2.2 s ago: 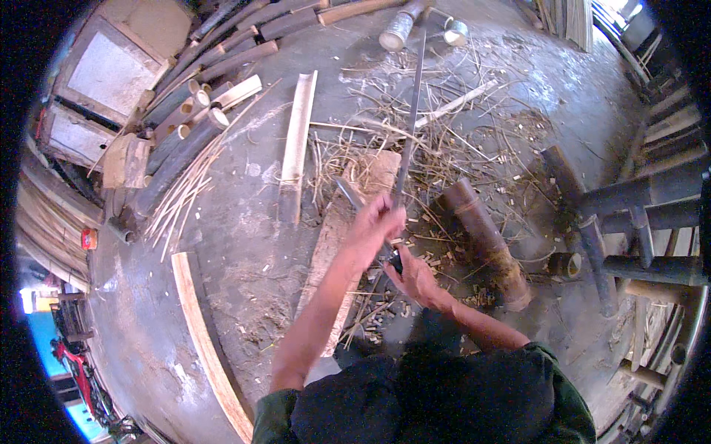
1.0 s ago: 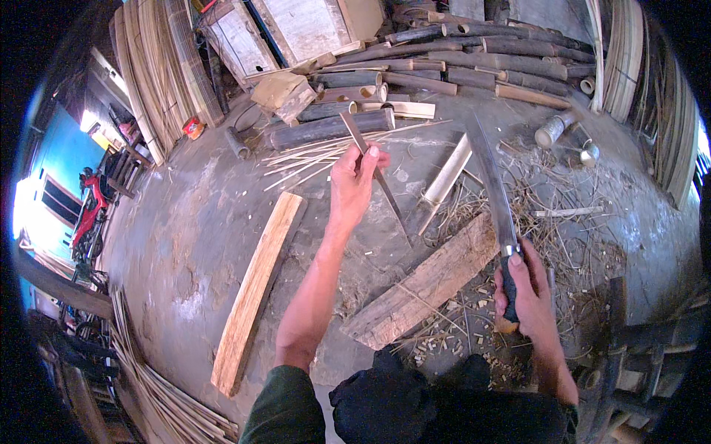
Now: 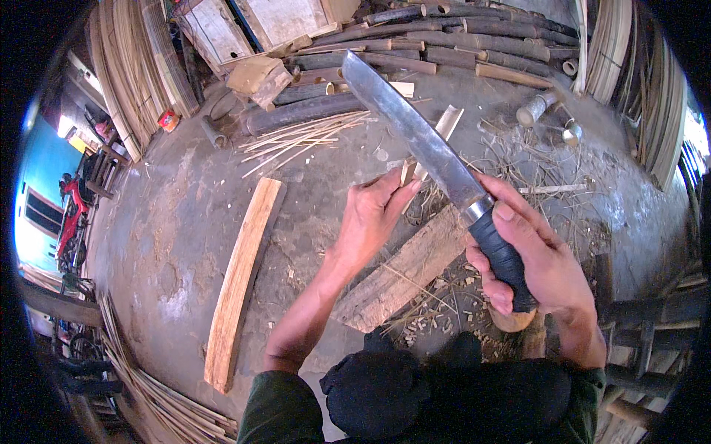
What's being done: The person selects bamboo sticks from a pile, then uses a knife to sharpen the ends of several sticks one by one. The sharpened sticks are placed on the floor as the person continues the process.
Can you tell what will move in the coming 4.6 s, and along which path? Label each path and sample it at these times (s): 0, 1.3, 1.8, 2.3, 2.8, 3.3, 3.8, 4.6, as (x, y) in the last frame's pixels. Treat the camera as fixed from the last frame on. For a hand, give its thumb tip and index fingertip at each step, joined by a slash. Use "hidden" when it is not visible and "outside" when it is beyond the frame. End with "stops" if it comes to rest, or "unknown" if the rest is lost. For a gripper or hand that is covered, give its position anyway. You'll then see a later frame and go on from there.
long knife with black handle: (444, 166) (507, 184) (451, 187) (460, 243) (417, 229) (440, 228) (431, 230) (469, 241)
flat bamboo strip: (407, 186) (465, 152) (475, 166) (459, 187) (439, 206) (428, 203) (428, 200) (431, 186)
thin bamboo sliver: hidden (482, 115) (511, 159) (534, 203) stops
left hand: (415, 188)/(414, 173) (483, 84)/(471, 79) (419, 58)/(451, 88) (380, 94)/(407, 126) (339, 151)/(381, 161) (299, 134)/(351, 145) (316, 128)/(365, 148) (330, 112)/(371, 128)
right hand: (500, 205)/(470, 184) (522, 211)/(508, 188) (458, 243)/(466, 233) (457, 265)/(459, 264) (432, 273)/(441, 261) (445, 263)/(450, 264) (443, 262)/(449, 262) (467, 264)/(469, 273)

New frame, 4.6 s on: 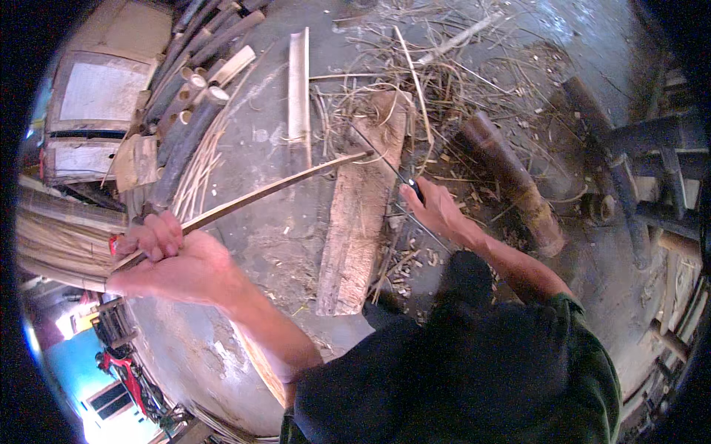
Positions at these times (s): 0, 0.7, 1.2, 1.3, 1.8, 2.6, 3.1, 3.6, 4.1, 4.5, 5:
long knife with black handle: (389, 164) (319, 184) (372, 176) (381, 161) (297, 196) (334, 192) (375, 164) (343, 180) (268, 226) (316, 181) (347, 186)
flat bamboo strip: (247, 199) (241, 220) (257, 202) (252, 204) (247, 208) (250, 201) (247, 197) (235, 207) (242, 217) (240, 207) (239, 206)
left hand: (103, 281)/(135, 241) (105, 300)/(152, 274) (103, 278)/(147, 255) (102, 279)/(143, 252) (111, 284)/(165, 275) (108, 272)/(153, 255) (102, 278)/(150, 261) (104, 282)/(147, 253) (119, 277)/(152, 261) (108, 269)/(150, 258) (105, 265)/(148, 254)
right hand: (402, 191)/(414, 195) (356, 217)/(370, 209) (386, 196)/(398, 196) (394, 187)/(407, 189) (338, 244)/(347, 224) (369, 199)/(381, 197) (376, 187)/(387, 186) (369, 210)/(379, 204) (330, 254)/(336, 228) (346, 222)/(357, 208) (364, 200)/(379, 193)

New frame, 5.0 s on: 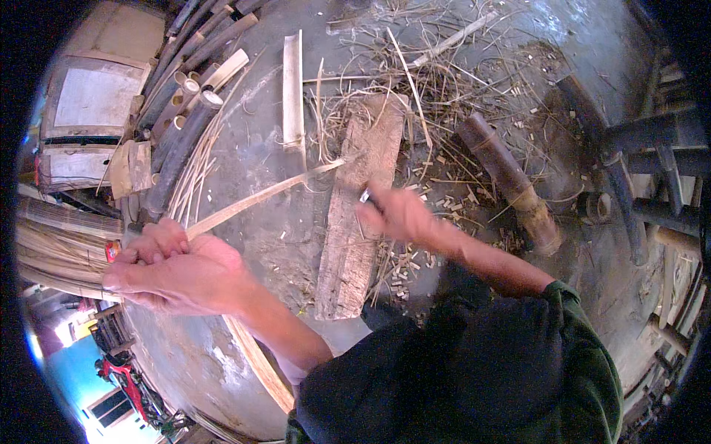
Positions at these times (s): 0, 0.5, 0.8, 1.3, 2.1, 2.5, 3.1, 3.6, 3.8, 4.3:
long knife with black handle: (347, 186) (378, 164) (352, 177) (379, 158) (318, 179) (340, 181) (382, 159) (384, 180) (340, 210) (386, 174)
flat bamboo strip: (238, 208) (245, 203) (249, 207) (247, 206) (242, 202) (239, 198) (244, 203) (257, 228) (259, 240) (257, 230)
left hand: (100, 270)/(144, 258) (102, 276)/(143, 259) (103, 276)/(146, 266) (105, 283)/(148, 263) (99, 285)/(158, 263) (98, 271)/(145, 248) (100, 283)/(143, 271) (112, 316)/(152, 299) (121, 332)/(161, 314) (120, 315)/(153, 290)
right hand: (364, 201)/(379, 194) (387, 186)/(400, 183) (380, 198)/(390, 194) (396, 184)/(409, 188) (352, 221)/(362, 206) (364, 201)/(376, 193) (398, 184)/(414, 184) (398, 212)/(409, 207) (385, 229)/(396, 215) (401, 200)/(414, 196)

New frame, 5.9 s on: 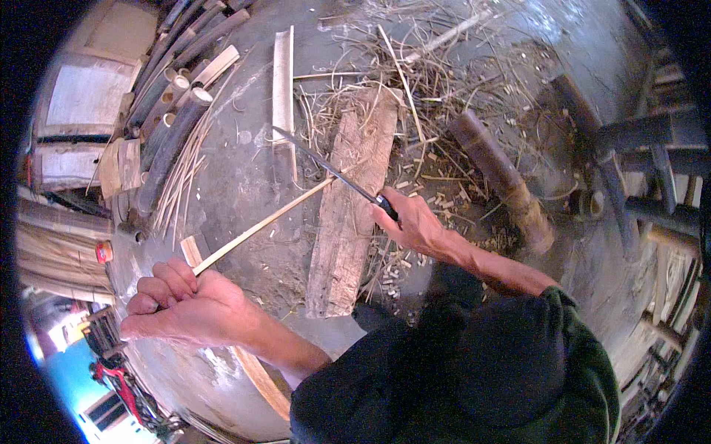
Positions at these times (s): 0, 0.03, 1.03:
left hand: (114, 333)/(156, 311) (116, 334)/(157, 311) (116, 317)/(141, 286)

